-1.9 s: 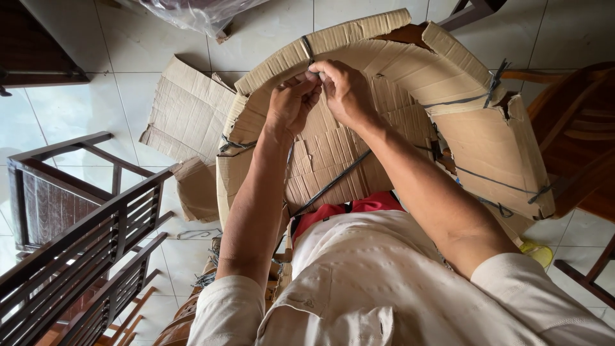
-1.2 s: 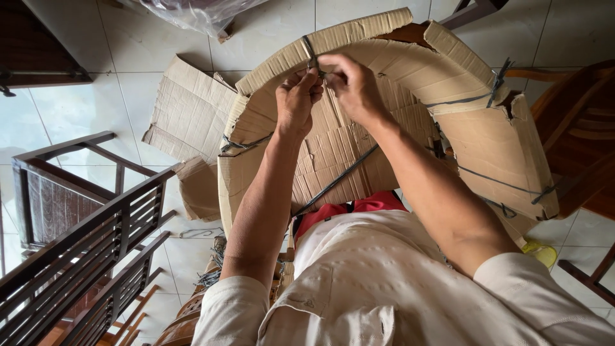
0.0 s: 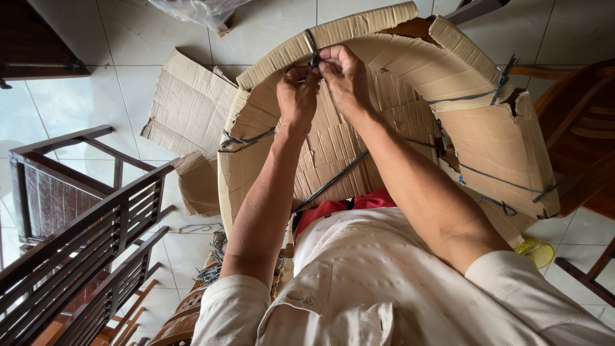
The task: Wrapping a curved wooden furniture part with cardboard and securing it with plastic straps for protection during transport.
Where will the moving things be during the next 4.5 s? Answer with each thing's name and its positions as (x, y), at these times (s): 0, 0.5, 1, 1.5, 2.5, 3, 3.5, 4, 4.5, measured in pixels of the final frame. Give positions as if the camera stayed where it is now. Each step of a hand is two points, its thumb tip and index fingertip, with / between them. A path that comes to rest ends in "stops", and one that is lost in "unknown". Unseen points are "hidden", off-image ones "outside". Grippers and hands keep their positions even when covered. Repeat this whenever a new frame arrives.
right hand: (322, 66)/(321, 57) (322, 65)/(326, 54) (325, 64)/(322, 58) (323, 65)/(319, 60) (322, 70)/(326, 72) (323, 63)/(316, 74) (321, 65)/(319, 62) (326, 80)/(319, 78) (330, 62)/(332, 69)

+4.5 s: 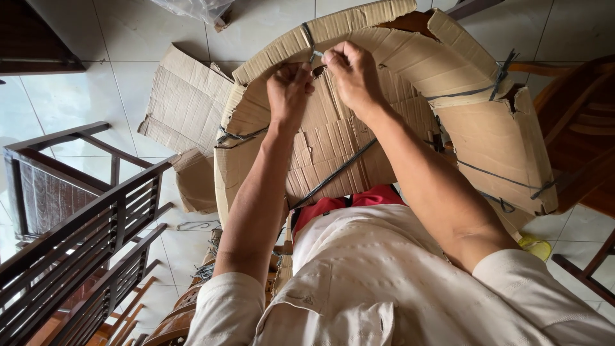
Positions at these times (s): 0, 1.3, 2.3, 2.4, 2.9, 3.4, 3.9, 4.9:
left hand: (309, 63)/(311, 77) (313, 61)/(318, 65) (312, 59)/(316, 68) (313, 61)/(316, 68) (312, 59)/(312, 64) (315, 62)/(306, 70) stops
right hand: (326, 56)/(328, 64) (321, 62)/(310, 52) (319, 66)/(322, 65) (316, 58)/(318, 63) (315, 56)/(313, 59) (322, 55)/(323, 52) (323, 59)/(320, 52) (316, 56)/(318, 59)

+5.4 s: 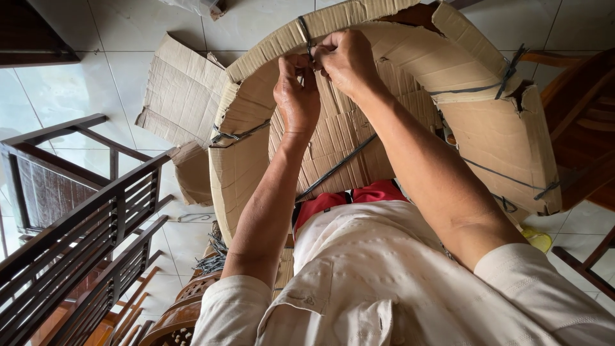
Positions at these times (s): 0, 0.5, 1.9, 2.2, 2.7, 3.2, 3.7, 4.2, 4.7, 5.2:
left hand: (306, 67)/(306, 67) (304, 64)/(297, 66) (307, 63)/(306, 50) (304, 60)/(307, 50) (304, 63)/(306, 57) (299, 62)/(298, 68) (291, 64)/(295, 71) (288, 65)/(291, 77) (296, 72)/(300, 81) (300, 54)/(310, 71)

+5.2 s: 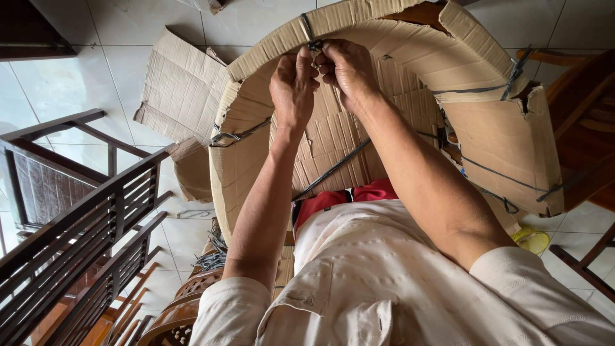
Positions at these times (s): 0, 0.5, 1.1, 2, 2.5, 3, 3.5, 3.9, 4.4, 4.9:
left hand: (303, 50)/(313, 68) (308, 59)/(312, 69) (313, 59)/(319, 70) (314, 59)/(319, 70) (314, 61)/(320, 69) (314, 60)/(317, 74) (313, 62)/(318, 70) (311, 61)/(317, 70) (314, 64)/(315, 77) (322, 108)/(314, 99)
right hand: (323, 44)/(317, 52) (320, 56)/(315, 62) (323, 37)/(326, 44) (314, 41)/(323, 49) (324, 40)/(324, 46) (316, 43)/(321, 48) (323, 47)/(316, 52) (318, 45)/(318, 45) (310, 46)/(313, 55) (336, 75)/(344, 85)

